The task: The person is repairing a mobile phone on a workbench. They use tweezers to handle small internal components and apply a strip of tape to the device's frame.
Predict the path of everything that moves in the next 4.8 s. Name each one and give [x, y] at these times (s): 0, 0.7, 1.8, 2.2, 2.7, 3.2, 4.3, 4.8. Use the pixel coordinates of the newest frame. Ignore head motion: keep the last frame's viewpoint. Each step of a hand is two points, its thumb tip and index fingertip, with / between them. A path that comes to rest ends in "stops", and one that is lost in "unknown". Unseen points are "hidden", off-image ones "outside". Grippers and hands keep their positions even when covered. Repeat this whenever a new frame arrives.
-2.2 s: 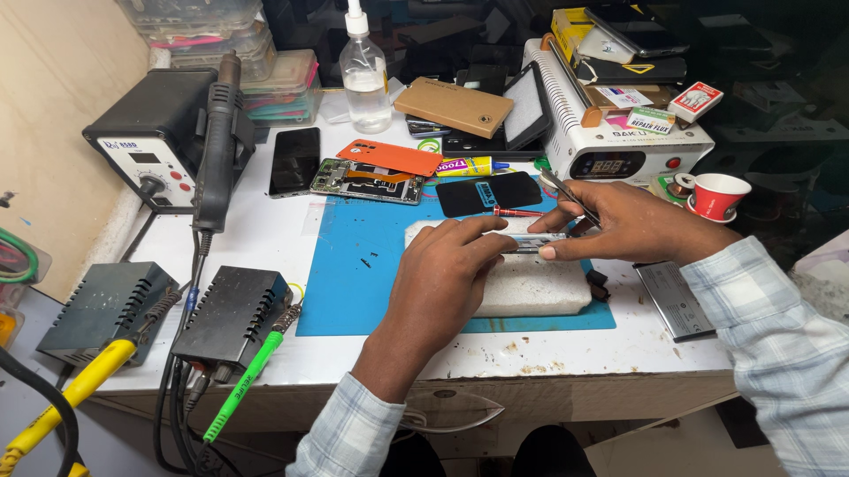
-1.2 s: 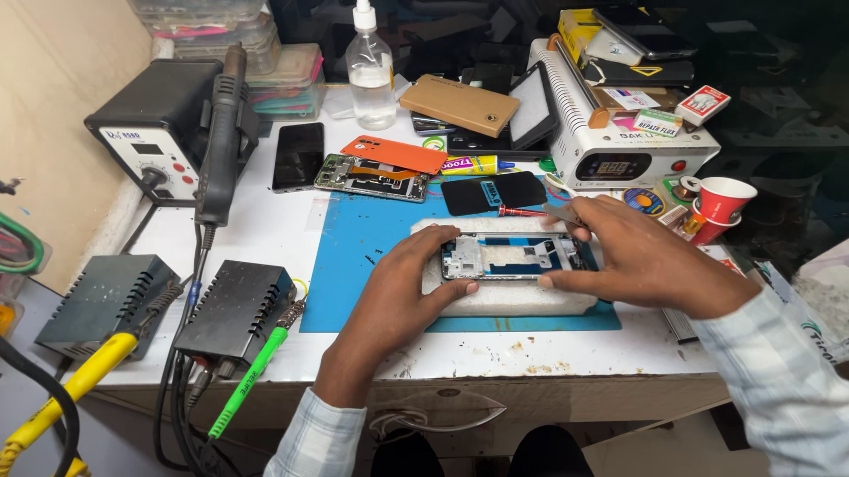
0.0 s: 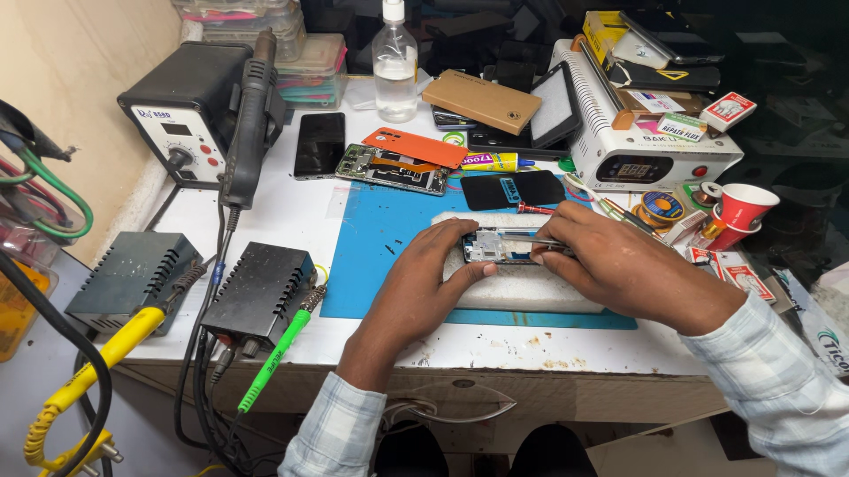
metal tweezers: [544, 241] [559, 228] [539, 226] [565, 220] [553, 222] stops
left hand: [494, 271]/[473, 226] [492, 255]/[472, 226] [491, 249]/[471, 227] stops
right hand: [541, 264]/[537, 249] [539, 251]/[535, 243] [538, 244]/[542, 233] [535, 238]/[540, 237] [533, 244]/[537, 241] stops

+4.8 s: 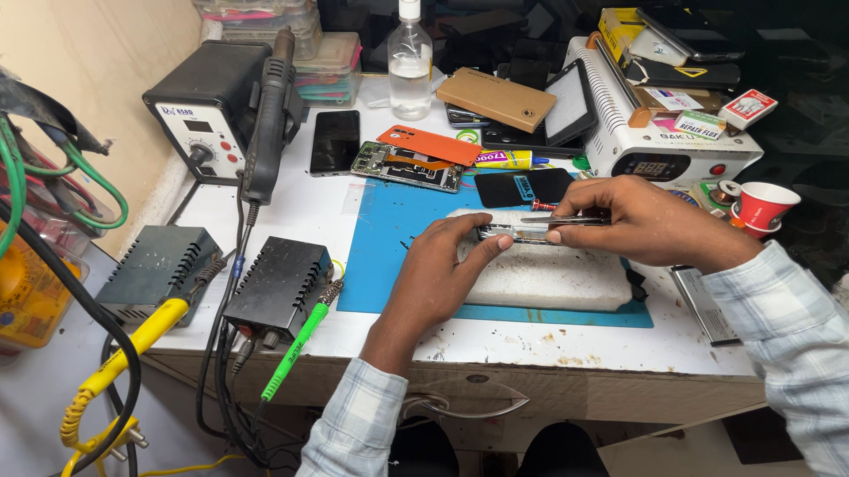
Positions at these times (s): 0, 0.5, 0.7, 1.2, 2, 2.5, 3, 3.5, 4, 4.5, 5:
right hand: [551, 241]/[550, 237] [552, 242]/[554, 238] [552, 243]/[553, 238] [553, 241]/[551, 239] [552, 242]/[549, 241] [552, 245]/[551, 243] [555, 245]/[551, 244] [565, 243]/[554, 239] [564, 244]/[555, 241] [555, 257]/[557, 241] [554, 259]/[559, 244]

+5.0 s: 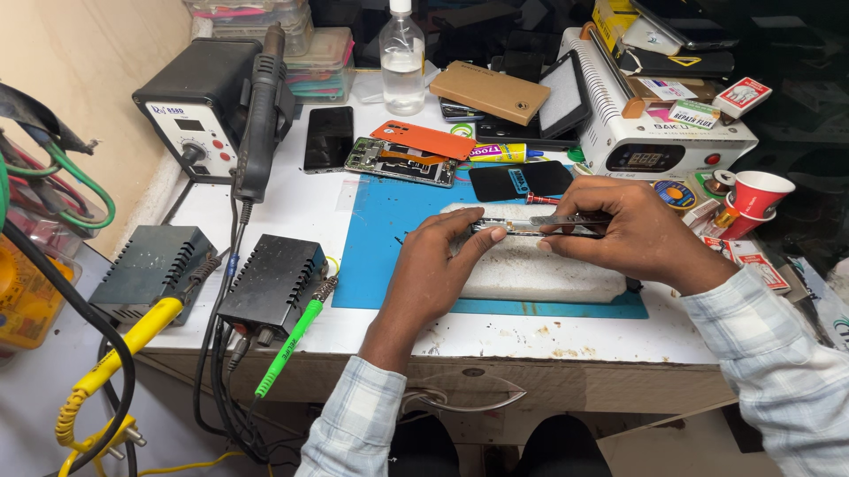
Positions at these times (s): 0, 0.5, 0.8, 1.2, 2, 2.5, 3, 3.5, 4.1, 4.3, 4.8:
metal tweezers: [569, 223] [573, 207] [571, 209] [573, 213] [555, 209] [568, 227] [570, 224] [559, 219] [562, 222] [580, 228] [600, 221]
left hand: [503, 235]/[480, 219] [505, 235]/[481, 218] [504, 236]/[481, 219] [504, 235]/[481, 219] [503, 237]/[480, 219] [505, 235]/[481, 218] [505, 235]/[481, 219] [504, 234]/[482, 220] [502, 233]/[480, 220] [503, 233]/[481, 220] [507, 255]/[479, 220]
right hand: [548, 252]/[554, 237] [556, 232]/[546, 224] [556, 234]/[545, 230] [558, 236]/[548, 228] [546, 236]/[546, 222] [564, 248]/[551, 226] [560, 247]/[554, 228] [544, 245]/[535, 226] [546, 246]/[543, 221] [554, 248]/[551, 228] [583, 244]/[586, 229]

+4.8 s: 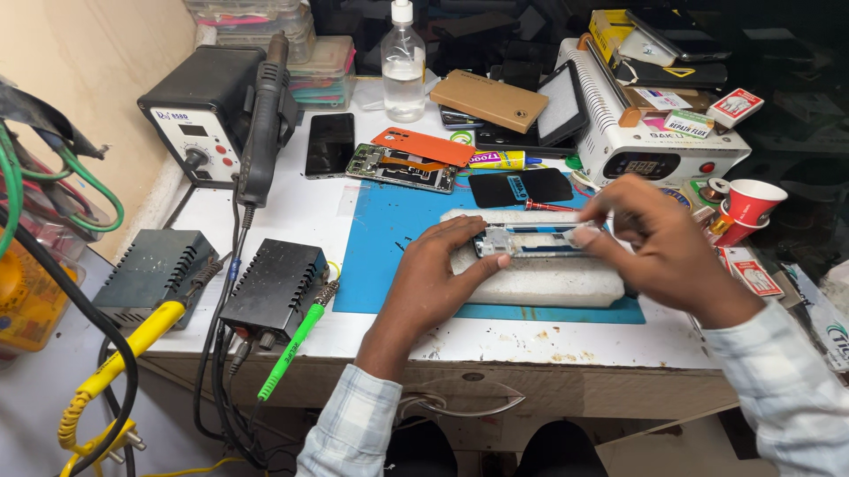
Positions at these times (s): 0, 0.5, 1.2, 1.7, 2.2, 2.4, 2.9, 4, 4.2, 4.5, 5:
metal tweezers: [597, 227] [633, 221] [617, 251] [608, 252] [596, 252] [593, 254] [593, 251] [619, 247] [625, 248] [635, 245] [625, 249]
left hand: [506, 260]/[478, 225] [501, 275]/[479, 217] [502, 282]/[486, 221] [501, 280]/[485, 227] [503, 280]/[486, 228] [503, 281]/[486, 228] [504, 280]/[486, 228] [517, 264]/[522, 263] [474, 247]/[481, 241] [433, 220]/[439, 238] [503, 278]/[463, 201]
right hand: [581, 249]/[583, 234] [636, 206]/[607, 219] [570, 260]/[588, 249] [562, 260]/[580, 250] [552, 264]/[569, 252] [549, 267]/[563, 254] [548, 265]/[562, 252] [575, 259]/[590, 245] [583, 255]/[598, 244] [595, 249]/[608, 238] [578, 255]/[595, 243]

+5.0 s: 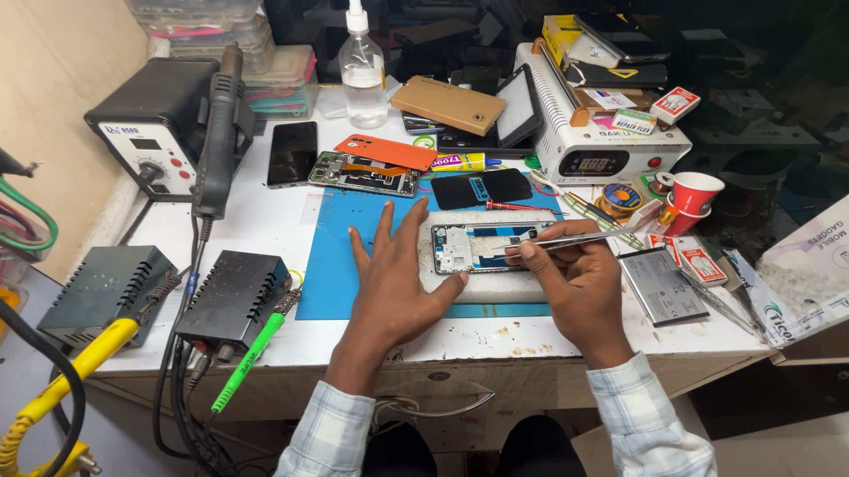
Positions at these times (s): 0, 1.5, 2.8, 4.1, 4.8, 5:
metal tweezers: [573, 240] [541, 243] [547, 242] [556, 242] [583, 234] [595, 230]
right hand: [530, 248]/[546, 236] [504, 260]/[518, 248] [508, 255]/[523, 245] [520, 250]/[537, 242] [536, 240]/[551, 235] [552, 232]/[566, 228]

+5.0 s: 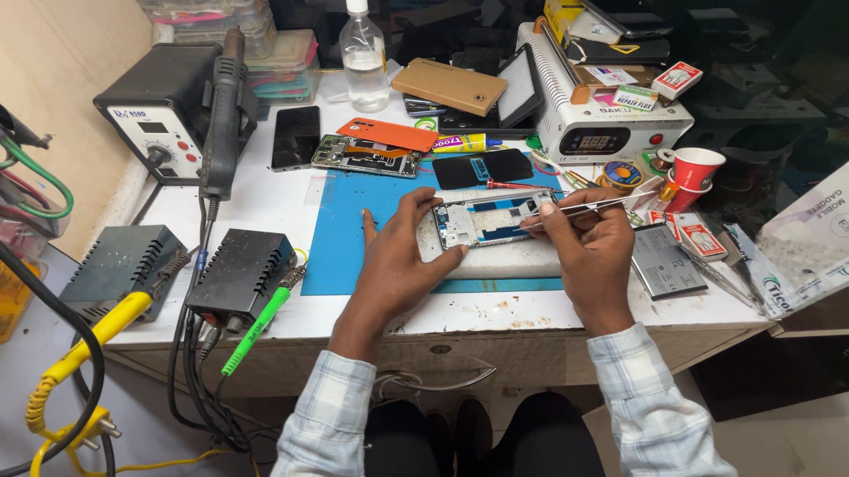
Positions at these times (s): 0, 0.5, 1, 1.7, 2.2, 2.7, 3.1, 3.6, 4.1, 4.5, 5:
phone mid-frame chassis: [496, 219] [507, 203] stops
metal tweezers: [589, 205] [646, 193] [581, 168] [560, 213] [670, 155] [574, 156] [569, 149] [558, 148] [552, 146] [534, 142] [529, 142]
left hand: [461, 255]/[428, 191] [450, 215]/[443, 210] [442, 206]/[443, 200] stops
right hand: [547, 209]/[560, 205] [609, 176]/[605, 180] [578, 155]/[569, 169] [522, 217]/[525, 189] [632, 151]/[607, 170] [533, 164]/[550, 151] [524, 173]/[531, 161] [517, 173]/[524, 161] [515, 172]/[521, 159] [509, 163]/[513, 157] [503, 165]/[508, 159]

